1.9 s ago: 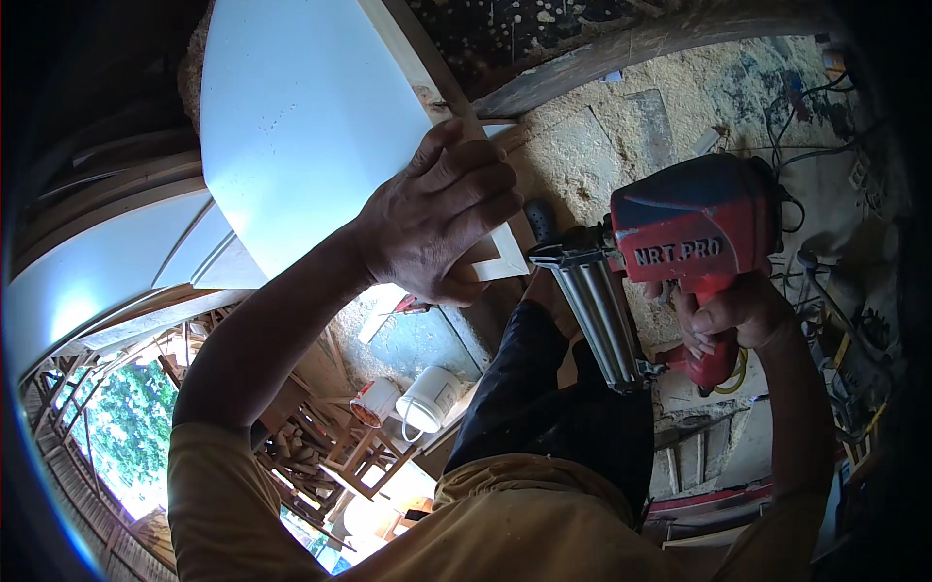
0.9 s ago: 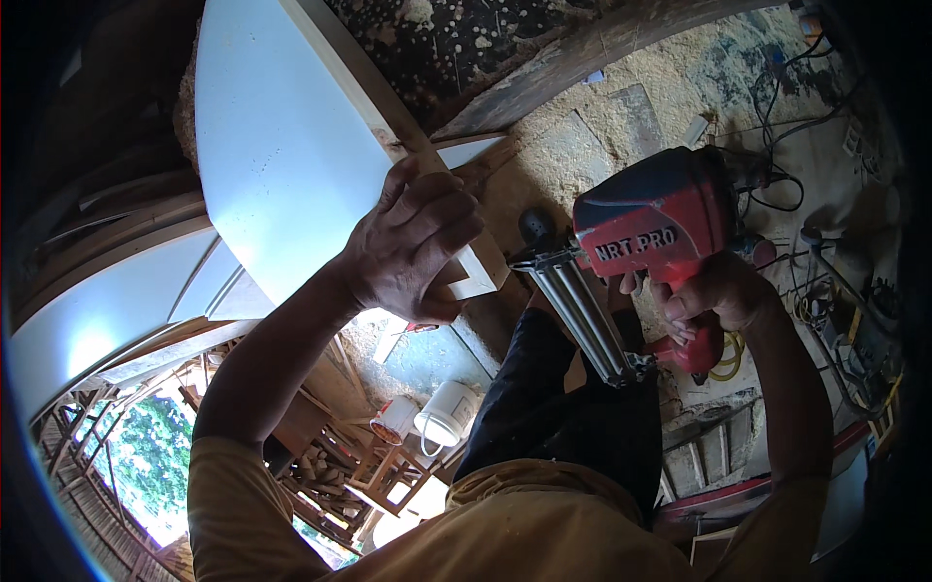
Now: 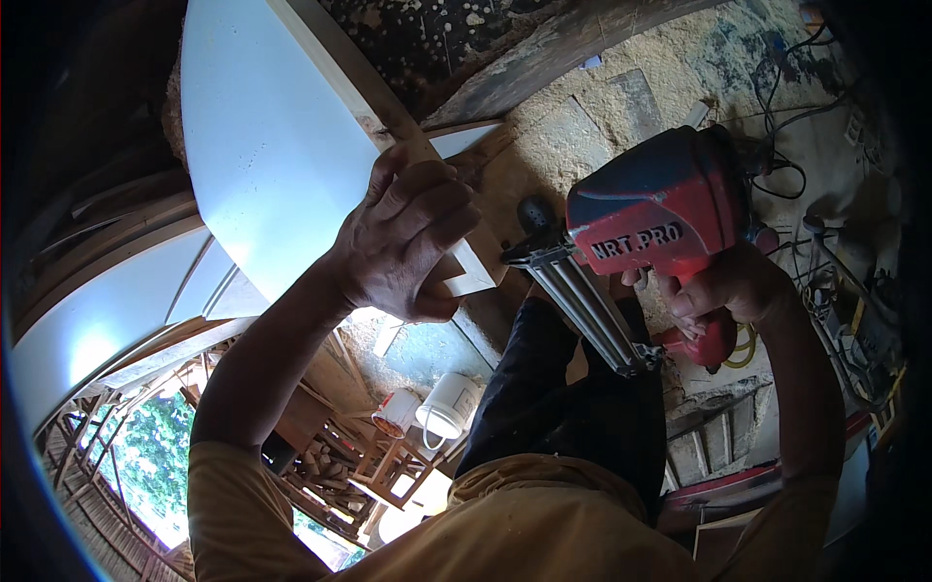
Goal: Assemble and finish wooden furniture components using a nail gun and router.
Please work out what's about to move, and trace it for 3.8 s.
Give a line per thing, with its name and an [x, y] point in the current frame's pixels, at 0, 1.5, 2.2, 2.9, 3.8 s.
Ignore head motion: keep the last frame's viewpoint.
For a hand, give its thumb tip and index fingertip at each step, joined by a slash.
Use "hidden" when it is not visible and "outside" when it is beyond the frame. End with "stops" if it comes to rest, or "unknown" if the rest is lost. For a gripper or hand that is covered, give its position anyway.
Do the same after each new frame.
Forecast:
white panel with wooden edge strips: [277, 134] [275, 180] [313, 142] [301, 157] [287, 168]
red pneumatic nail gun: [648, 244] [768, 354] hidden hidden hidden
left hand: [451, 285]/[476, 214] [393, 302]/[436, 270] [380, 268]/[406, 241] [359, 276]/[373, 262] [347, 304]/[363, 287]
right hand: [679, 311]/[639, 276] [769, 377]/[781, 323] unknown

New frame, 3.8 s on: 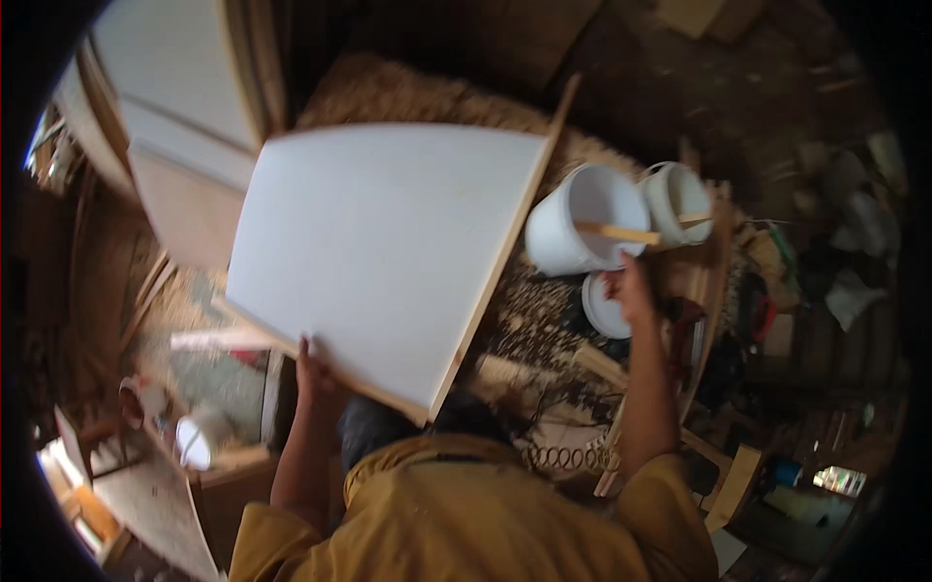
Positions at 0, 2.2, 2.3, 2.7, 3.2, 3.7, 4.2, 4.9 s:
white panel with wooden edge strips: [382, 247] [361, 232] stops
white glue bucket with red label: [587, 221] [521, 344] [490, 360] [237, 428] [233, 405] [224, 396] stops
flat wooden glue stick: [617, 233] [617, 233] [617, 233] [617, 233] [617, 233] [617, 233] [214, 386] [228, 394]
left hand: [309, 335]/[325, 336] [501, 444]/[437, 391] [463, 461]/[403, 410] [252, 467]/[242, 453] [250, 424]/[255, 418] [259, 441]/[260, 435] [219, 388]/[214, 389] [224, 391]/[227, 391]
right hand: [624, 251]/[610, 261] [620, 345]/[590, 298] [584, 358]/[552, 312] [374, 405]/[373, 371] [543, 457]/[559, 430] [553, 358]/[553, 328] [422, 420]/[419, 396] [370, 420]/[366, 403]

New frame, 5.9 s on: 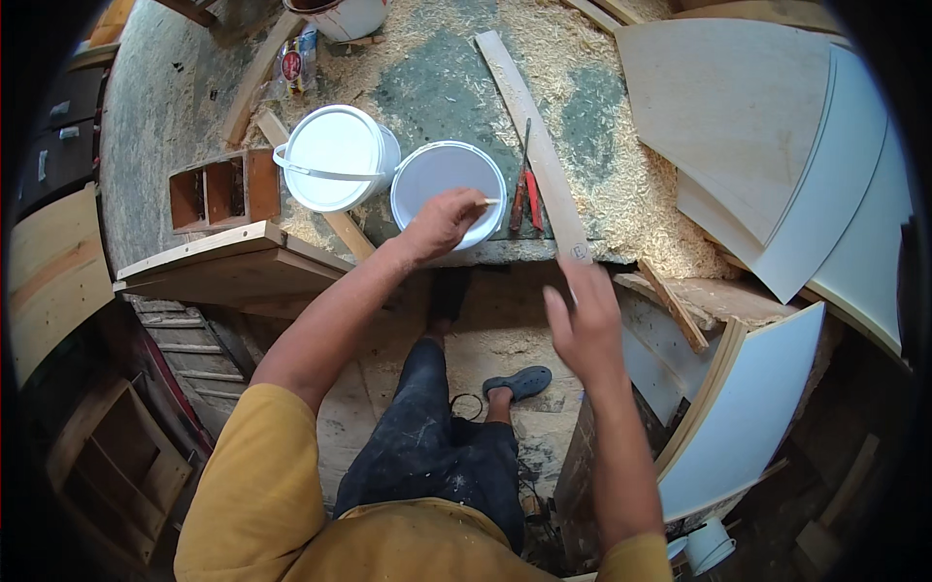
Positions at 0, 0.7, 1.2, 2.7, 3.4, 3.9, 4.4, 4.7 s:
flat wooden glue stick: [481, 204] [477, 214] [498, 219] [504, 404] [519, 453] [553, 398] [465, 338] [403, 293]
left hand: [479, 211]/[481, 204] [514, 235]/[517, 220] [537, 271]/[545, 246] [588, 440]/[597, 420] [650, 432]/[625, 420] [565, 386]/[555, 372] [527, 311]/[537, 261] [349, 228]/[365, 201]
right hand: [552, 299]/[559, 265] [521, 230]/[525, 230] [546, 250]/[554, 255] [627, 460]/[623, 438] [666, 427]/[668, 418] [590, 472]/[581, 468] [616, 556]/[622, 558] [640, 549]/[649, 546]

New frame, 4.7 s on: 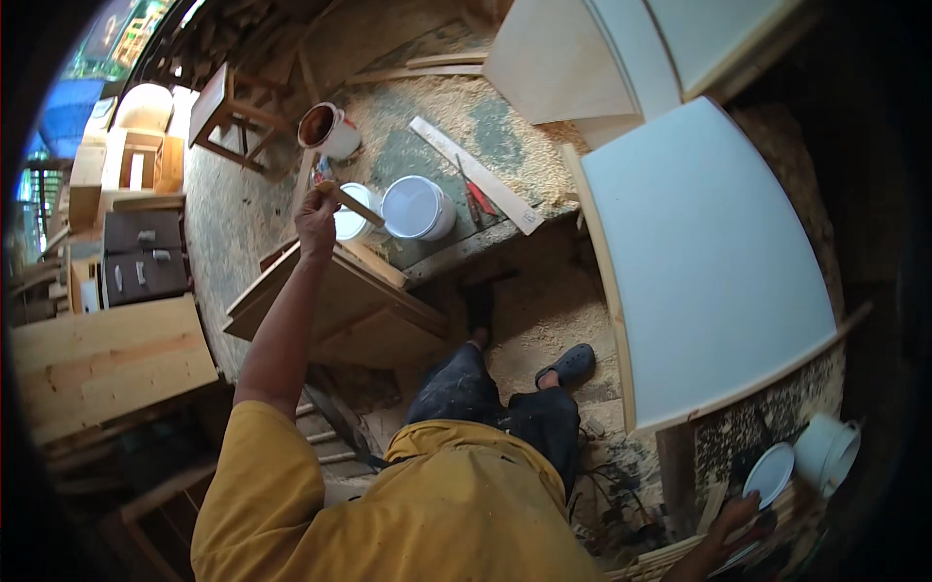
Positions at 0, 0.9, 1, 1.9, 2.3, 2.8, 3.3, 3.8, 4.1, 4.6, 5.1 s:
flat wooden glue stick: [352, 204] [421, 203] [421, 203] hidden hidden hidden hidden hidden hidden hidden hidden
round white bucket lid: [769, 476] [661, 270] [575, 232] [403, 202] [408, 200] [414, 189] stops
left hand: [331, 187]/[336, 180] [420, 213]/[420, 212] [426, 213]/[429, 214] [412, 229]/[405, 228] [416, 227]/[412, 225] [411, 227]/[415, 238] [563, 311]/[550, 320] [617, 286]/[617, 292] [625, 300]/[621, 302] [613, 298]/[612, 303] [595, 294]/[600, 302]
right hand: [747, 500]/[758, 493] [729, 356]/[731, 352] [655, 302]/[658, 296] [457, 210]/[470, 206] [449, 211]/[460, 201] [442, 227]/[473, 208] [625, 452]/[635, 448] [719, 396]/[746, 394] [712, 422]/[740, 420] [656, 463]/[657, 463] [702, 461]/[690, 451]

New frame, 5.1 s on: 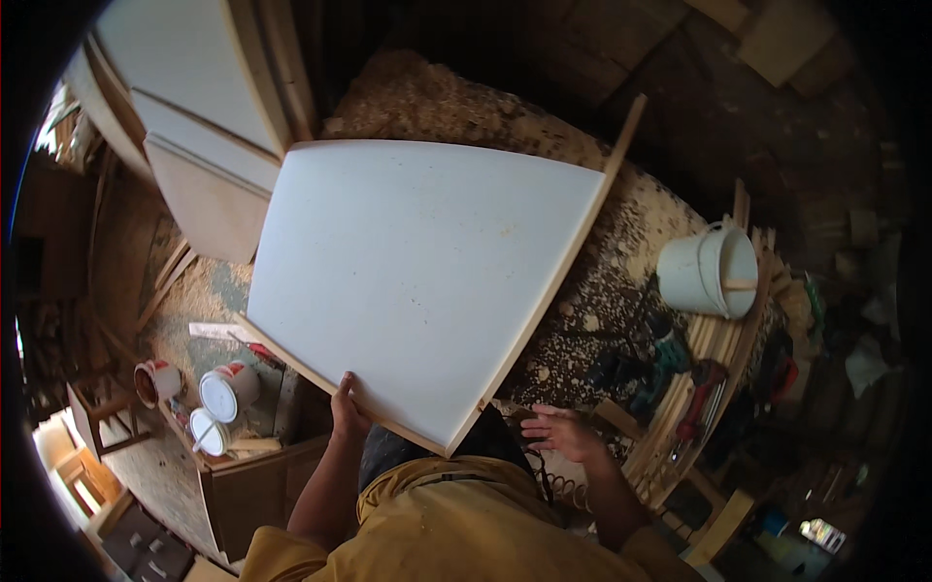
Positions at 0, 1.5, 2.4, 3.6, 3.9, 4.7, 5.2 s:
white panel with wooden edge strips: [415, 276] [299, 304] [441, 415] [615, 368] [620, 277] [362, 333] [364, 312]
left hand: [347, 377]/[359, 375] [241, 407]/[249, 405] [249, 344]/[250, 357] [381, 251]/[376, 253] [377, 380]/[390, 376] [409, 438]/[435, 437] [434, 422]/[453, 421]
right hand: [545, 412]/[535, 407] [455, 209]/[468, 163] [625, 526]/[657, 473] [766, 502]/[768, 481] [867, 409]/[867, 388] [401, 134]/[423, 134] [391, 147]/[401, 146]

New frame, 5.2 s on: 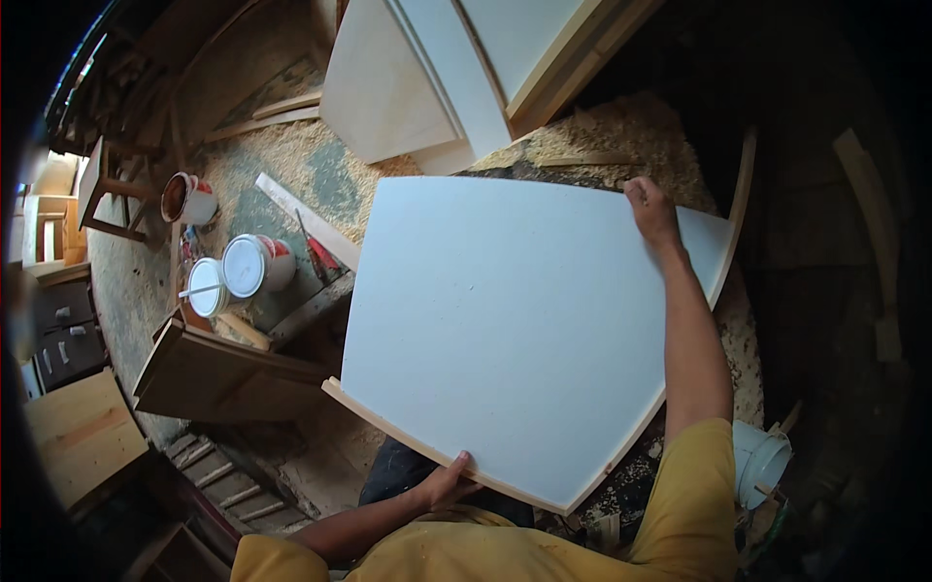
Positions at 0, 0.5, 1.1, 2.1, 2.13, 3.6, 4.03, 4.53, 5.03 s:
white panel with wooden edge strips: [510, 327] [534, 312] [614, 377] [606, 411] [603, 407] [628, 482] stops
left hand: [464, 452]/[475, 457] [470, 447]/[487, 454] [477, 428]/[494, 445] [377, 315]/[376, 329] [378, 316]/[377, 328] unknown
right hand: [627, 186]/[631, 191] [624, 188]/[634, 163] [627, 508]/[647, 501] [626, 460]/[625, 458] [627, 460]/[626, 459] [421, 573]/[434, 575] outside outside outside

